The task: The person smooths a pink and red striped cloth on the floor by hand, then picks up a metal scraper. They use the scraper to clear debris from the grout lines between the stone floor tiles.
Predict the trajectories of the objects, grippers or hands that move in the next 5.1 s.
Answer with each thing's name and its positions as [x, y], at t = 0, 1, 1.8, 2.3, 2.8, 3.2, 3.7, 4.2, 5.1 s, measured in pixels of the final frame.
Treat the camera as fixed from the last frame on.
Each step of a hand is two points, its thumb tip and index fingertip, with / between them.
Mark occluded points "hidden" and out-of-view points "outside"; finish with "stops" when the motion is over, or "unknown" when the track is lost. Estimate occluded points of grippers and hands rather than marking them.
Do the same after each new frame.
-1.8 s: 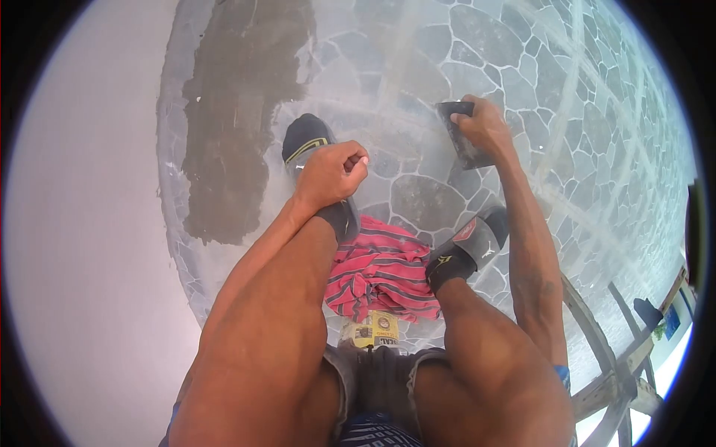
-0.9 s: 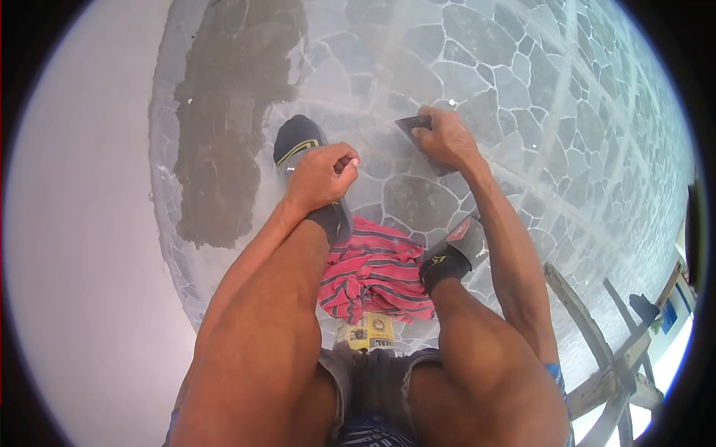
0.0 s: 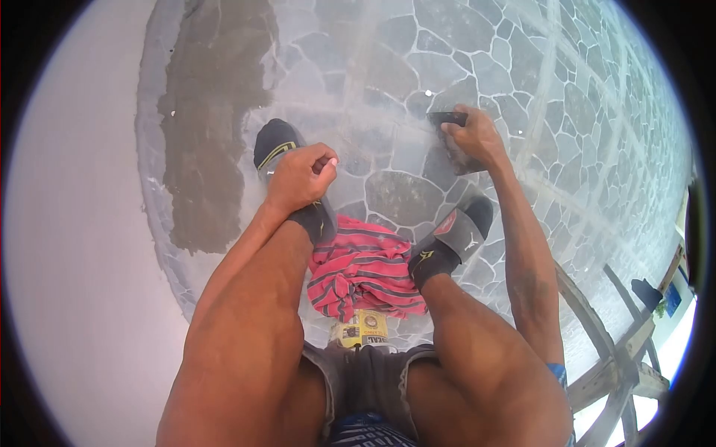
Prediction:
flat metal scraper with black grip: [453, 142] [445, 136] [368, 122] [346, 114] [537, 185] [537, 190] [518, 170] [524, 176] [513, 179]
right hand: [444, 124]/[449, 118] [432, 117]/[438, 115] [370, 113]/[375, 106] [357, 119]/[359, 113] [537, 172]/[542, 162] [538, 177]/[540, 172] [520, 164]/[521, 158] [526, 164]/[527, 162] [517, 167]/[520, 166]

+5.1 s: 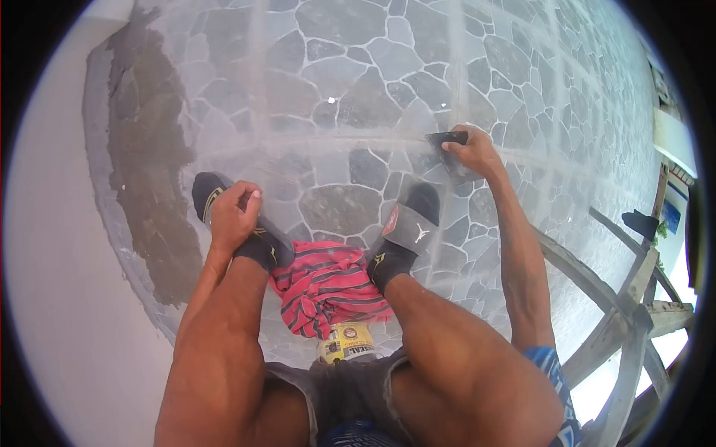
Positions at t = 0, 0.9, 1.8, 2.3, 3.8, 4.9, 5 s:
flat metal scraper with black grip: [450, 155] [453, 171] [449, 146] [457, 145] [444, 142] [439, 141] [448, 142]
right hand: [450, 142]/[453, 140] [450, 156]/[453, 150] [443, 134]/[444, 129] [446, 130]/[447, 126] [434, 130]/[436, 127] [426, 131]/[428, 127] [433, 127]/[436, 126]

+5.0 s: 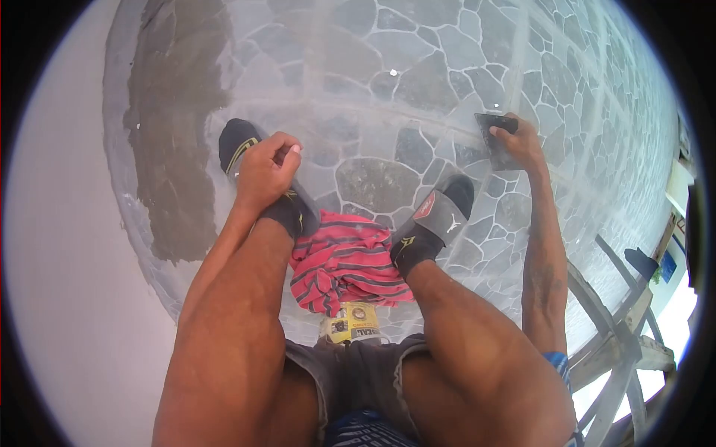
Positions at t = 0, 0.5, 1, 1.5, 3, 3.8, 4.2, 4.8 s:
flat metal scraper with black grip: [497, 142] [477, 132] [423, 117] [342, 138] [443, 177] stops
left hand: [296, 149]/[296, 150] [295, 150]/[295, 150] [294, 151]/[295, 151] [292, 150]/[293, 149] [310, 154]/[312, 152] stops
right hand: [486, 124]/[488, 124] [467, 117]/[468, 112] [415, 104]/[421, 97] [349, 143]/[355, 130] [454, 169]/[454, 163] stops

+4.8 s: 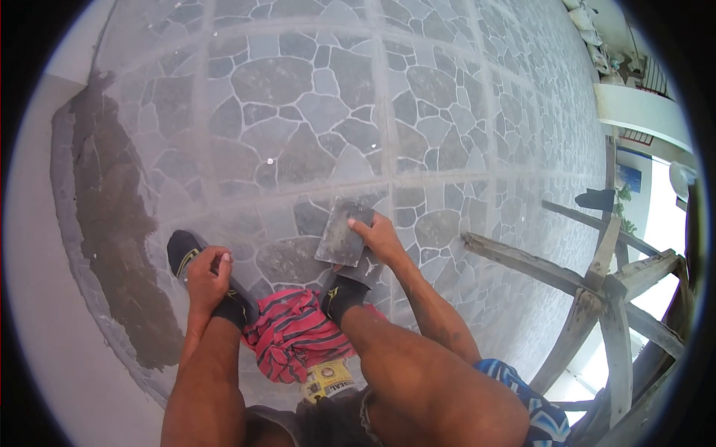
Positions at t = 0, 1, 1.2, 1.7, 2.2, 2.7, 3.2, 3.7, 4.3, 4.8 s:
flat metal scraper with black grip: [343, 232] [344, 232] [343, 232] [344, 231] [345, 230] [344, 232] [345, 231] [345, 231] [381, 195] [393, 173]
right hand: [351, 222]/[353, 218] [350, 222]/[353, 217] [351, 222]/[353, 217] [350, 222]/[352, 216] [350, 220]/[353, 219] [350, 221]/[352, 218] [351, 221]/[352, 217] [351, 221]/[353, 217] [385, 186]/[388, 177] [397, 169]/[393, 161]

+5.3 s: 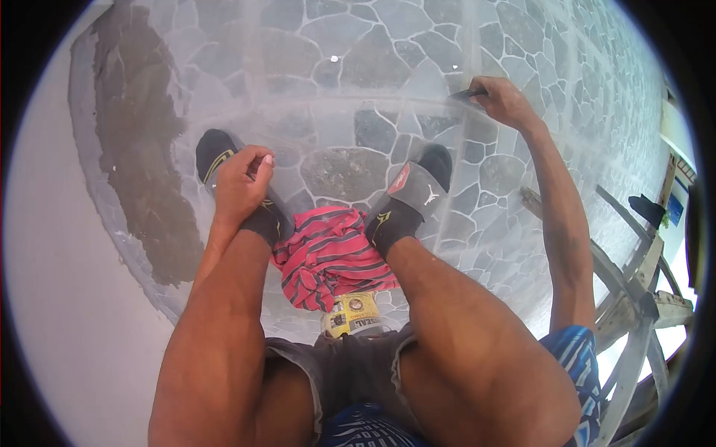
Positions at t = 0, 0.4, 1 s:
flat metal scraper with black grip: [468, 98] [468, 102] [489, 103]

